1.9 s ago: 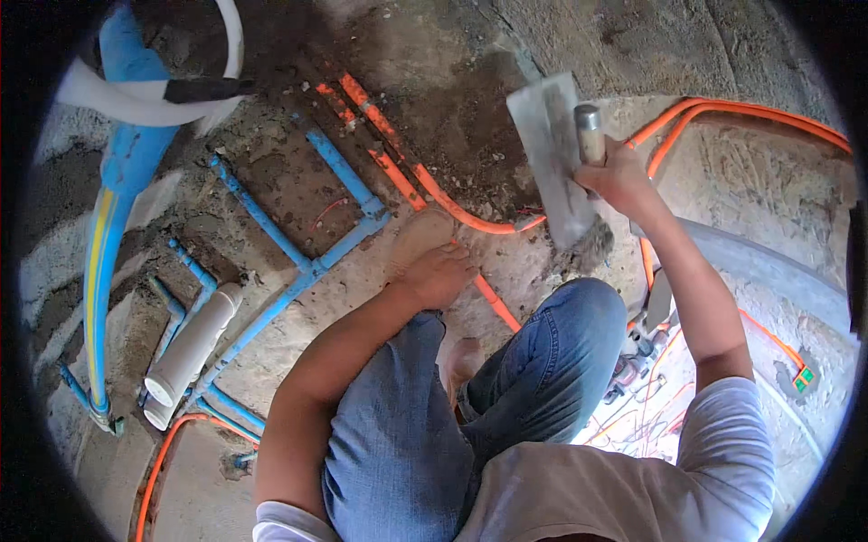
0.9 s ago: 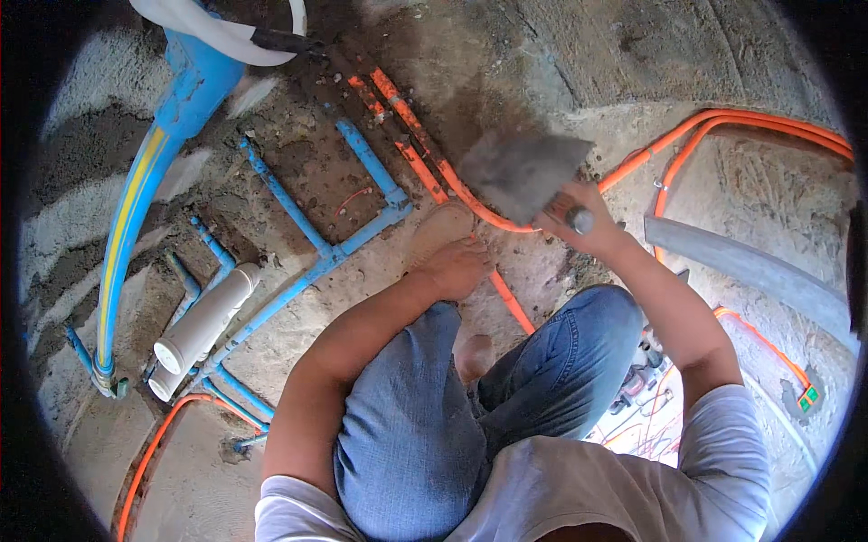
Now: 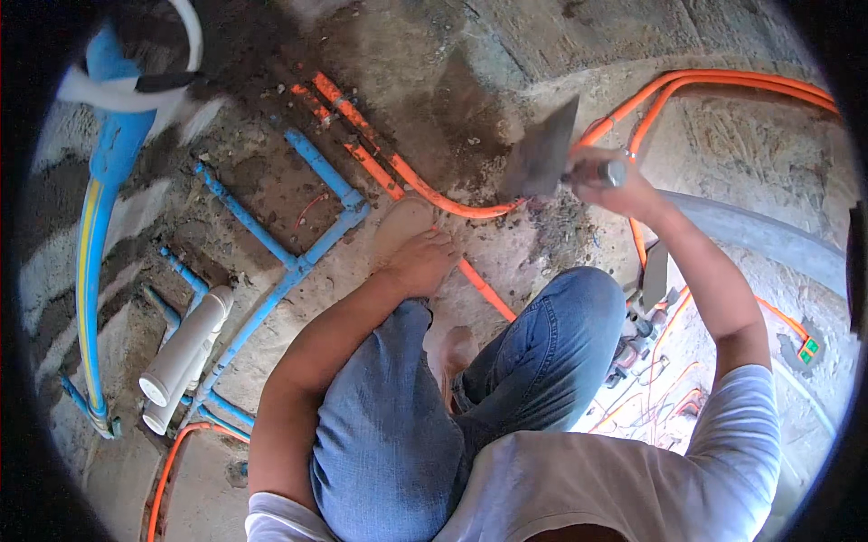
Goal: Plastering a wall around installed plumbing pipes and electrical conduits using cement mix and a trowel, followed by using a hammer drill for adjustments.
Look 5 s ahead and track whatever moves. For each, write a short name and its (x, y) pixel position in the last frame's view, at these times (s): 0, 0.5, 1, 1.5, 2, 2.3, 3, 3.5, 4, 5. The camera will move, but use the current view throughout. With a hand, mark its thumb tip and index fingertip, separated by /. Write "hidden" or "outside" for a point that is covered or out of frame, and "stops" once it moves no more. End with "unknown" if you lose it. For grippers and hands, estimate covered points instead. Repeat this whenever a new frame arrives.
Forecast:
steel plastering trowel with wooden handle: (548, 154) (550, 170) (593, 140) (589, 134) (545, 156) (568, 99) (498, 98) (520, 81) (495, 95) (488, 108)
right hand: (579, 190)/(567, 169) (574, 197)/(573, 182) (597, 169)/(597, 158) (586, 185)/(587, 170) (568, 198)/(564, 182) (576, 152)/(576, 142) (516, 110)/(526, 111) (537, 109)/(548, 107) (505, 98)/(516, 98) (501, 117)/(514, 119)

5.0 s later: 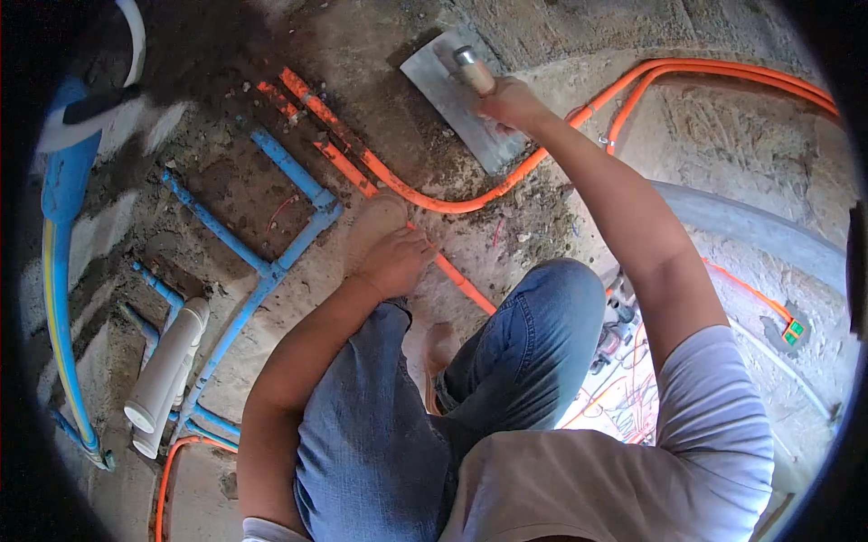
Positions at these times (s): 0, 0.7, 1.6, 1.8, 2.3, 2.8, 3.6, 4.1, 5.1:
steel plastering trowel with wooden handle: (461, 100) (427, 94) (447, 118) (447, 117) (428, 86) (564, 211) (563, 234) (610, 184) (570, 133)
right hand: (474, 110)/(488, 111) (436, 109)/(450, 111) (452, 124)/(464, 128) (451, 126)/(463, 129) (434, 93)/(450, 93) (563, 250)/(568, 238) (576, 255)/(578, 239) (601, 205)/(603, 203) (584, 152)/(586, 149)

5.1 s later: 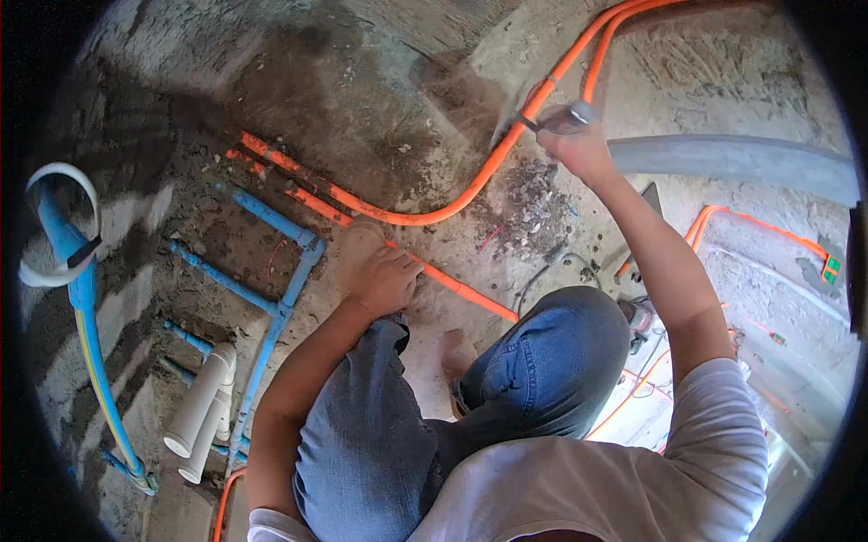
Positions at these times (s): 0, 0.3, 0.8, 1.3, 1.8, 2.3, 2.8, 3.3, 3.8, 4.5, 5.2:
steel plastering trowel with wooden handle: (522, 114) (501, 88) (492, 83) (420, 100) (408, 82) (422, 89) (426, 90) (376, 73) (480, 128) (414, 95) (417, 124)
right hand: (541, 130)/(545, 125) (530, 120)/(538, 115) (525, 122)/(536, 111) (457, 117)/(465, 99) (437, 94)/(455, 82) (453, 98)/(465, 87) (447, 100)/(462, 87) (406, 90)/(430, 75) (495, 155)/(495, 147) (437, 102)/(460, 102) (438, 118)/(457, 109)

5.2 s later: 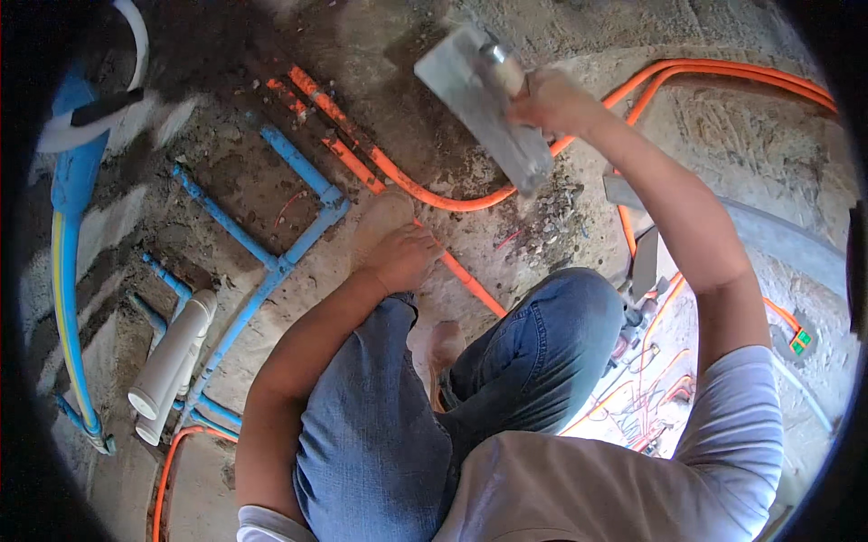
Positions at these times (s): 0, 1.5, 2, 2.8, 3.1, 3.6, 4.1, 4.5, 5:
steel plastering trowel with wooden handle: (486, 108) (463, 108) (447, 109) (561, 162) (628, 193) (554, 248) (547, 255) (586, 273) (595, 239)
right hand: (510, 110)/(527, 107) (471, 117)/(488, 110) (455, 113)/(458, 100) (586, 186)/(589, 173) (610, 218)/(614, 213) (552, 288)/(559, 286) (557, 278)/(559, 270) (605, 298)/(607, 283) (605, 262)/(607, 246)

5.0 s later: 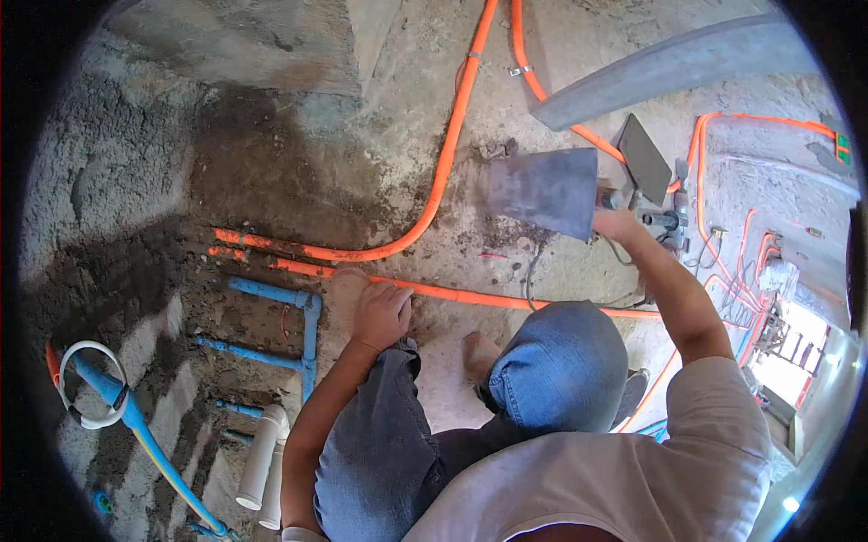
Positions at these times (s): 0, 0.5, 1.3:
steel plastering trowel with wooden handle: (545, 191) (560, 176) (494, 125)
right hand: (569, 207)/(563, 189) (574, 219)/(565, 209) (521, 150)/(525, 139)

